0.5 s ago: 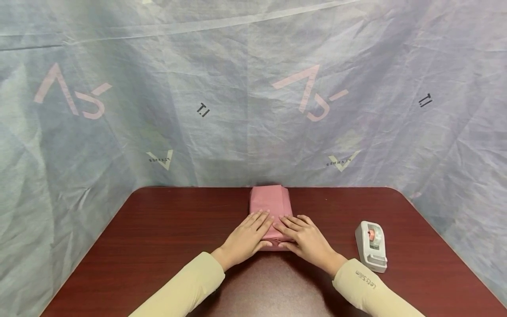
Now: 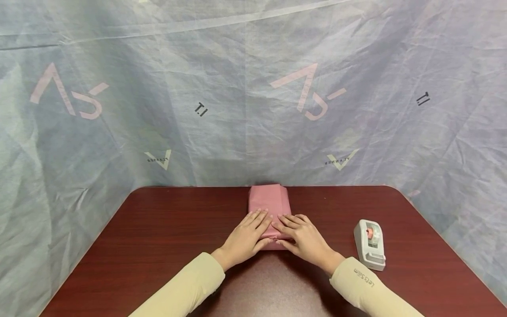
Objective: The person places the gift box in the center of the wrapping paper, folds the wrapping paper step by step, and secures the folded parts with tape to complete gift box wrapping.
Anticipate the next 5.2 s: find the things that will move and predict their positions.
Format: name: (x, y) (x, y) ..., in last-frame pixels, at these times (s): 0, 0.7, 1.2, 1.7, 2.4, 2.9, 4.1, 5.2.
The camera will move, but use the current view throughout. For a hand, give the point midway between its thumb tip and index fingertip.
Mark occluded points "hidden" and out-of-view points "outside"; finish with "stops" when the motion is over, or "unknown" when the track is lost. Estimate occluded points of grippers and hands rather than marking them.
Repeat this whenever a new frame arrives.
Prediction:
right hand: (277, 233) (325, 231) (376, 254) (377, 260) (378, 258) (378, 256) (386, 250) (384, 252)

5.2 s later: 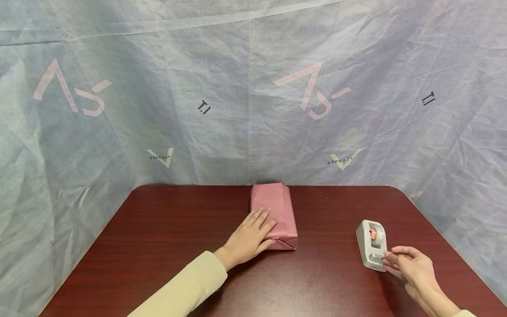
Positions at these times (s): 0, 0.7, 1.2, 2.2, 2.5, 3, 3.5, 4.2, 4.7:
piece of clear tape: hidden hidden (382, 261) (381, 261) (380, 266) (359, 255) (308, 239) (280, 234) (277, 234)
right hand: (388, 253) (386, 257) (381, 260) (381, 261) (380, 268) (359, 257) (310, 241) (281, 235) (279, 235)

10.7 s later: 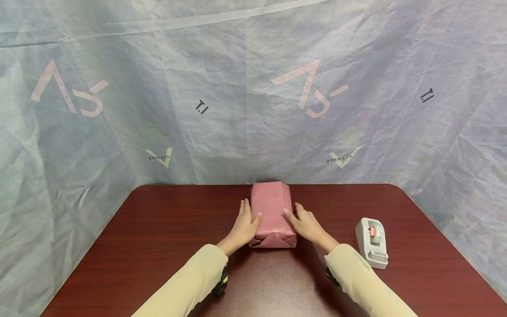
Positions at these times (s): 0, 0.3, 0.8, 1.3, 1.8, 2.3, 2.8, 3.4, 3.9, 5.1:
gift box in pink wrapping paper: (272, 215) (272, 215) (273, 213) (275, 224) (277, 228) stops
left hand: (255, 206) (255, 209) (255, 210) (259, 215) (264, 217) (265, 211) (264, 209) (261, 208) stops
right hand: (291, 208) (285, 214) (289, 215) (291, 219) (289, 216) (286, 216) (289, 212) (291, 212) (292, 211) (294, 207)

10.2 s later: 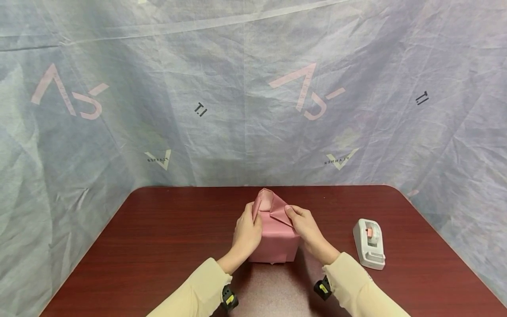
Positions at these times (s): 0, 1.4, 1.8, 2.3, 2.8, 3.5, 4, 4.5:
left hand: (260, 208) (259, 207) (262, 206) (269, 208) stops

